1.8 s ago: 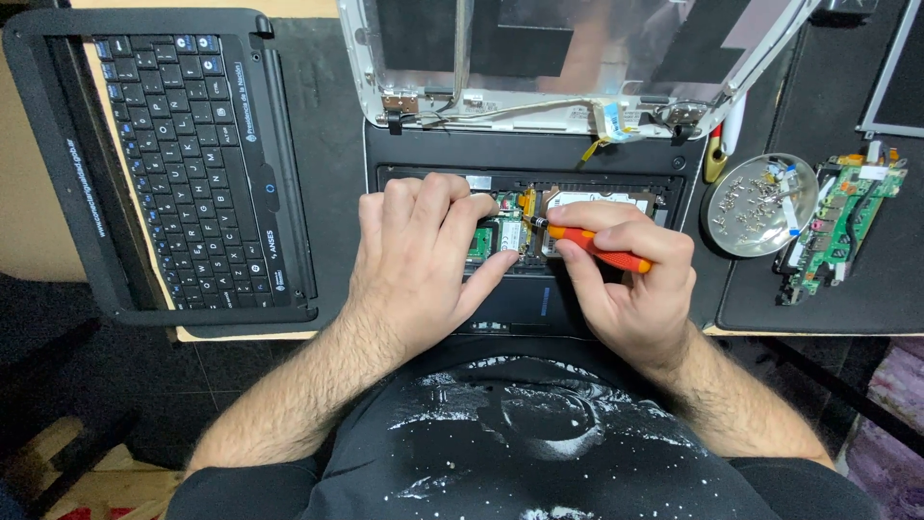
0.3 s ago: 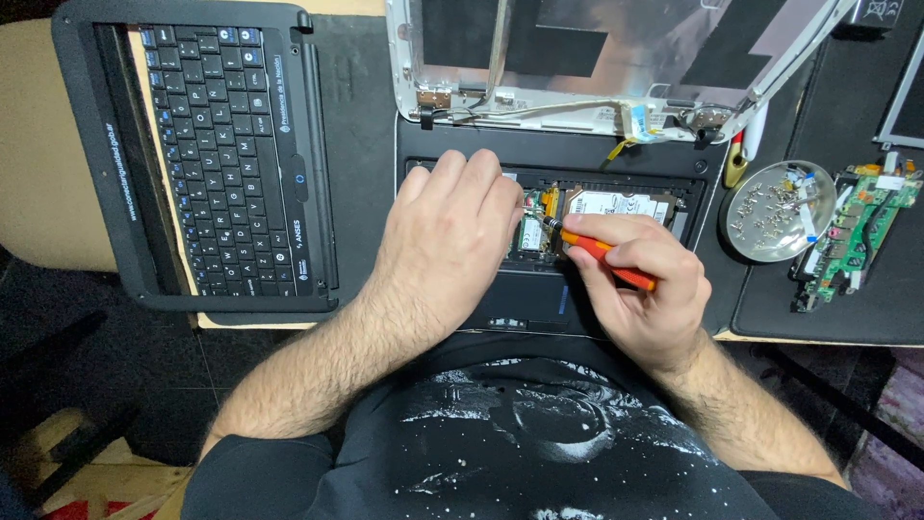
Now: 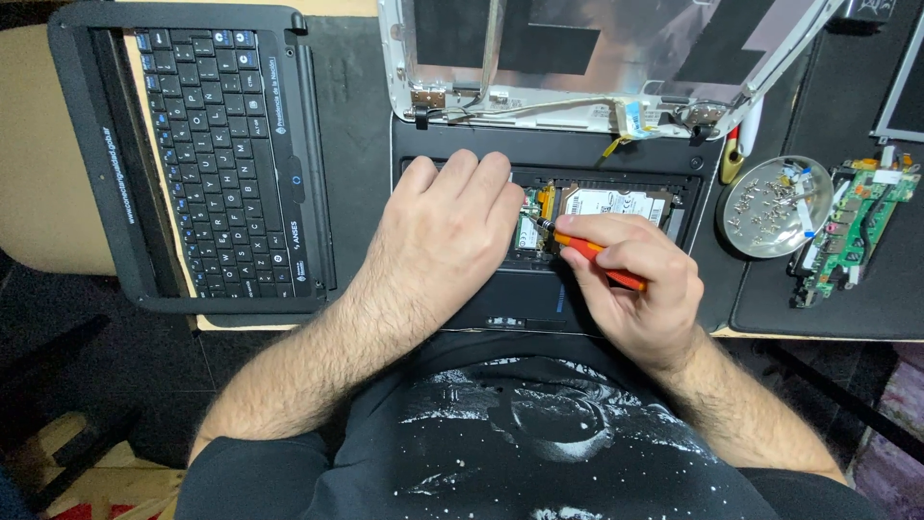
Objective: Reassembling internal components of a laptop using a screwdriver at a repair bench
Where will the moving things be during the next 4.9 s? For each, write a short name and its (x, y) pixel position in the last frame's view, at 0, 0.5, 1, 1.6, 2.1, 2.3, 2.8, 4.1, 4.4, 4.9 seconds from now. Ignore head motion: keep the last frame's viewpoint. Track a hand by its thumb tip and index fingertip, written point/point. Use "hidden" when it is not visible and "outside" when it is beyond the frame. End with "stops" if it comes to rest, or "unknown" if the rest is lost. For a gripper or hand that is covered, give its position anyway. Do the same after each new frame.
red and orange screwdriver: (589, 250) (590, 249) (619, 254) (673, 327) (787, 308) (846, 311) (873, 254) (580, 151) (582, 159) (572, 175)
left hand: (490, 181)/(493, 218) (476, 180)/(482, 209) (475, 220)/(460, 218) (552, 269)/(530, 191) (551, 253)/(530, 199) (553, 251)/(530, 199) (551, 245)/(530, 198) (503, 206)/(497, 205) stops
right hand: (564, 250)/(608, 262) (563, 250)/(605, 261) (594, 250)/(666, 256) (646, 324)/(685, 349) (744, 293)/(842, 318) (791, 297)/(921, 335) (824, 244)/outside (560, 174)/(617, 100) (562, 183)/(627, 114) (549, 200)/(622, 136)

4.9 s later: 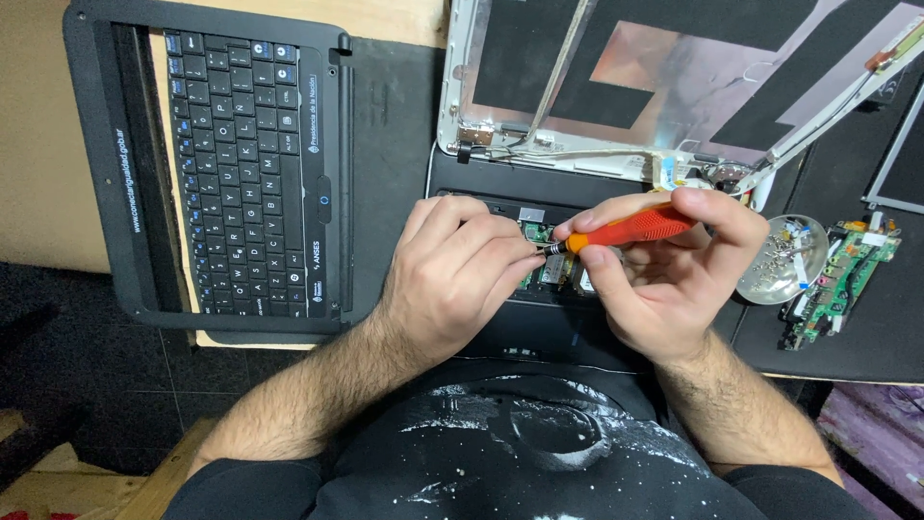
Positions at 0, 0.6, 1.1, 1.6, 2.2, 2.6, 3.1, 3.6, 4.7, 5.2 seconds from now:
red and orange screwdriver: (621, 231) (641, 227) (624, 220) (616, 223) (605, 241) stops
left hand: (540, 247)/(528, 248) (546, 254)/(519, 242) (549, 262)/(523, 245) stops
right hand: (590, 249)/(680, 205) (616, 230)/(709, 208) (597, 219)/(672, 201) (589, 222)/(663, 208) (583, 239)/(651, 245) (581, 239)/(641, 247) (586, 239)/(647, 246) stops

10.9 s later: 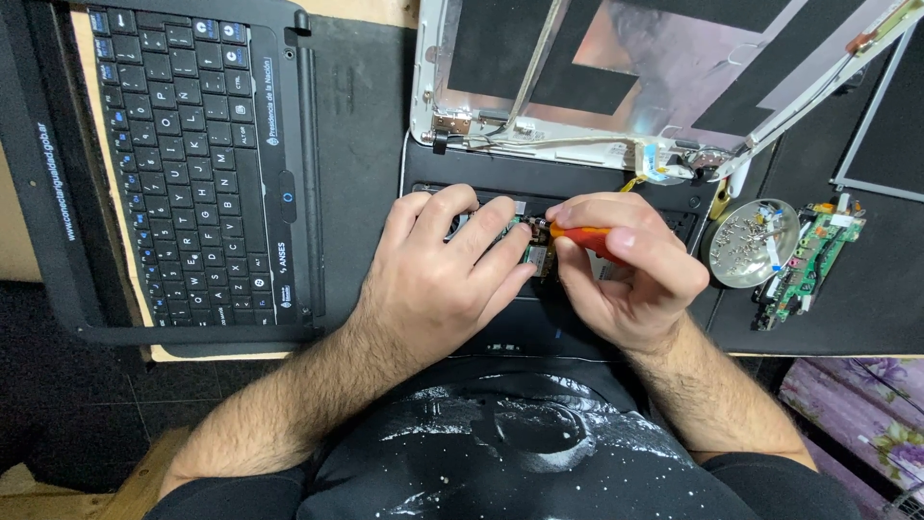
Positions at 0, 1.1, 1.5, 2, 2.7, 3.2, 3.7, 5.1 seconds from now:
right hand: (565, 236)/(627, 244) (568, 234)/(638, 237) (574, 232)/(644, 235) (566, 231)/(627, 232) (571, 231)/(644, 230) (568, 234)/(638, 236) (560, 235)/(614, 233) (563, 236)/(611, 237)

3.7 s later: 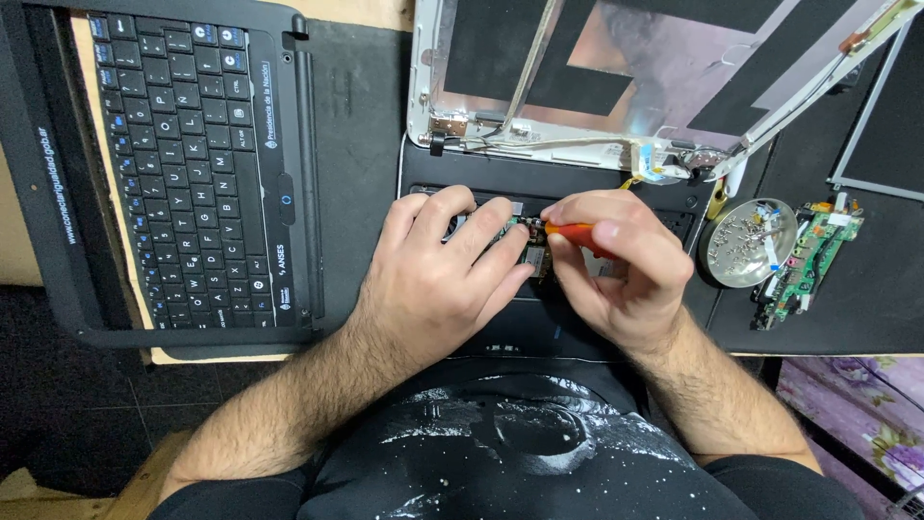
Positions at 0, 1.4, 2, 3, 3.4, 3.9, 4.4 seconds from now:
red and orange screwdriver: (573, 233) (573, 239) (568, 240) (570, 240) (573, 240) (583, 231) (624, 242)
left hand: (531, 258)/(515, 229) (529, 255)/(517, 228) (527, 250)/(516, 226) (528, 250)/(515, 228) (529, 249)/(516, 227) (532, 257)/(514, 229) (518, 234)/(509, 222)
right hand: (557, 235)/(609, 233) (560, 237)/(607, 237) (555, 238)/(596, 244) (557, 237)/(605, 243) (559, 240)/(607, 244) (560, 236)/(621, 225) (595, 256)/(695, 224)

